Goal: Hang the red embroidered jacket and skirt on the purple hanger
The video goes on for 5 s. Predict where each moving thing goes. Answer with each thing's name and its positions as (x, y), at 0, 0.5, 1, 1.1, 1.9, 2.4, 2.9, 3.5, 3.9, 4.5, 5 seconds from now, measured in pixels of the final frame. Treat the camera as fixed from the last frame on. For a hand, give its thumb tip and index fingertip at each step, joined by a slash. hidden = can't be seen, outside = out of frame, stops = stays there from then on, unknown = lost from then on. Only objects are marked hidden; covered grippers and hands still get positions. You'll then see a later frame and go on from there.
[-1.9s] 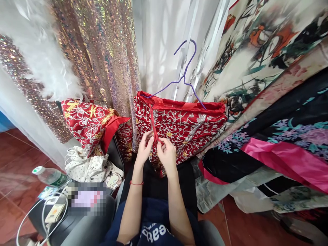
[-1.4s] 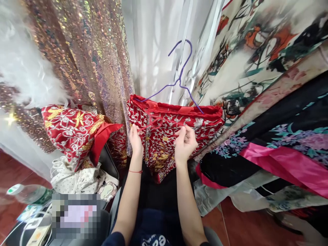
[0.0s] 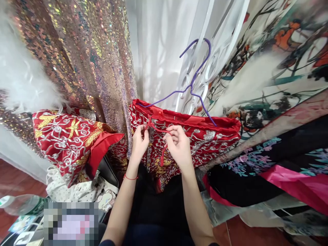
red embroidered skirt: (179, 140) (180, 144) (182, 144) (184, 145) (179, 155) (178, 150) (176, 148) (175, 148) (177, 148) (175, 146) (186, 143)
left hand: (147, 129)/(148, 128) (150, 125)/(147, 136) (143, 119)/(143, 130) (139, 117)/(143, 125) (138, 113)/(142, 114) (157, 130)/(156, 126) (158, 132)/(158, 129) (146, 118)/(145, 120) (138, 113)/(137, 115) (145, 120)/(146, 123) (155, 116)/(155, 118)
right hand: (167, 135)/(167, 132) (155, 131)/(155, 131) (161, 119)/(157, 126) (164, 117)/(158, 124) (154, 137)/(149, 137) (155, 126)/(149, 127) (156, 126)/(151, 127) (163, 118)/(160, 117) (173, 118)/(170, 118) (173, 116)/(173, 116) (157, 121)/(164, 119)

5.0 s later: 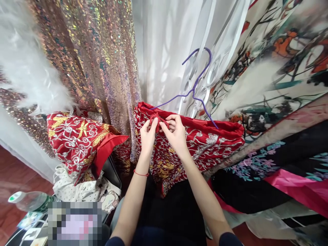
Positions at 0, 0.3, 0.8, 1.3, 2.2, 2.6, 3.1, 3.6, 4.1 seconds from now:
red embroidered skirt: (189, 145) (188, 143) (187, 145) (190, 145) (188, 147) (175, 153) (186, 144) (174, 155) (188, 146)
left hand: (159, 118)/(158, 120) (159, 118)/(158, 118) (159, 117)/(157, 123) (152, 122)/(149, 124) (159, 139)/(153, 132) (148, 125)/(145, 121) (154, 122)/(149, 122) (158, 123)/(149, 124) (157, 123)/(149, 124)
right hand: (160, 123)/(167, 121) (159, 122)/(166, 119) (158, 130)/(162, 124) (162, 130)/(164, 127) (162, 117)/(159, 119) (165, 127)/(165, 130) (153, 130)/(157, 131) (168, 130)/(168, 131) (159, 133)/(162, 132)

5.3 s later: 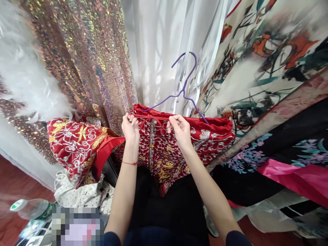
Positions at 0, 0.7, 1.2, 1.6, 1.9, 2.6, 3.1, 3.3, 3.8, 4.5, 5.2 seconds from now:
red embroidered skirt: (172, 147) (175, 144) (171, 140) (174, 141) (174, 137) (175, 138) (177, 138) (175, 142) (175, 149) stops
red and gold embroidered jacket: (82, 147) (82, 147) (82, 147) (82, 147) (82, 147) (82, 147) (82, 147) (82, 147) (79, 147) (106, 146) (119, 146)
left hand: (128, 111)/(129, 119) (143, 112)/(142, 110) (140, 111)/(141, 111) (142, 115)/(141, 114) (140, 113)/(139, 112) (138, 110)/(140, 108) (139, 110)/(141, 105) (152, 119)/(151, 111) (89, 174)/(58, 157) (60, 119)/(62, 106) (94, 109)/(96, 114)
right hand: (170, 116)/(171, 123) (209, 126)/(213, 127) (205, 116)/(217, 124) (208, 118)/(218, 127) (202, 116)/(212, 124) (214, 118)/(216, 121) (215, 119)/(218, 121) (212, 118)/(215, 116) (104, 162)/(92, 149) (86, 106)/(103, 118) (108, 106)/(108, 106)

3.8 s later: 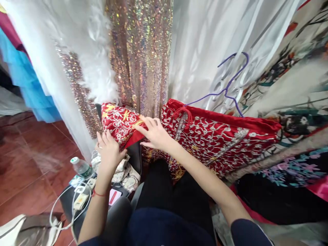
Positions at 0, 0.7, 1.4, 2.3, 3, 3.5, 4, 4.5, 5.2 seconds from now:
red and gold embroidered jacket: (122, 125) (144, 127) (149, 131) (151, 118) (154, 134) (151, 134) (156, 133) (160, 139) (167, 136)
left hand: (126, 147)/(109, 129) (119, 98)/(123, 89) (138, 96)/(139, 100) (154, 86)/(149, 91) (146, 80)/(144, 93) (144, 84)/(142, 93) (165, 108)/(156, 113) (171, 114)/(162, 116) (185, 96)/(179, 83)
right hand: (141, 139)/(135, 126) (144, 90)/(149, 102) (148, 95)/(147, 95) (153, 101)/(155, 98) (147, 101)/(150, 99) (152, 102)/(148, 99) unknown

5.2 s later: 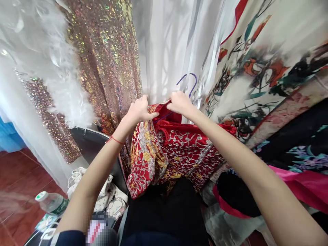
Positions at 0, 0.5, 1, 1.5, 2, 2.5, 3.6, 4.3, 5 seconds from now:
red and gold embroidered jacket: (148, 150) (153, 149) (157, 145) (155, 138) (144, 130) (152, 127) (174, 124) (196, 124) (185, 128)
left hand: (155, 112)/(149, 101) (179, 108)/(173, 116) (182, 111)/(178, 111) (172, 157)/(159, 149) (144, 131)/(127, 132) (130, 123)/(130, 122) (145, 125)/(139, 120) (148, 112)/(148, 117) (218, 147)/(213, 151)
right hand: (168, 105)/(168, 105) (200, 114)/(201, 121) (211, 120)/(209, 123) (213, 127)/(210, 128) (212, 127)/(209, 127) (220, 120)/(217, 126) (230, 133)/(230, 139) (277, 129)/(266, 134) (259, 163)/(251, 167)

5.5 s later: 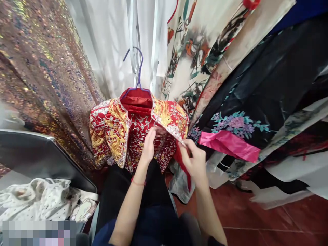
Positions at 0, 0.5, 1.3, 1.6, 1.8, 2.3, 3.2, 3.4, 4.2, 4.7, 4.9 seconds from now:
red and gold embroidered jacket: (154, 123) (145, 129) (147, 132) (142, 135) (144, 136) (147, 133) (148, 129) (145, 130) (150, 133) (140, 133) (142, 130)
left hand: (156, 129)/(164, 130) (149, 146)/(150, 148) (145, 150)/(144, 149) (129, 146)/(129, 150) (137, 151)/(137, 151) (137, 145)/(140, 145) (135, 151)/(135, 151) (136, 152)/(135, 155) (126, 159)/(127, 159) (157, 153)/(157, 153) (154, 150)/(155, 149)
right hand: (181, 144)/(179, 146) (173, 104)/(171, 103) (166, 106)/(175, 112) (161, 133)/(168, 130) (164, 142)/(174, 130) (185, 143)/(185, 142) (194, 160)/(192, 160) (185, 159)/(183, 160) (121, 128)/(127, 129) (149, 101)/(148, 102) (149, 104)/(148, 106)

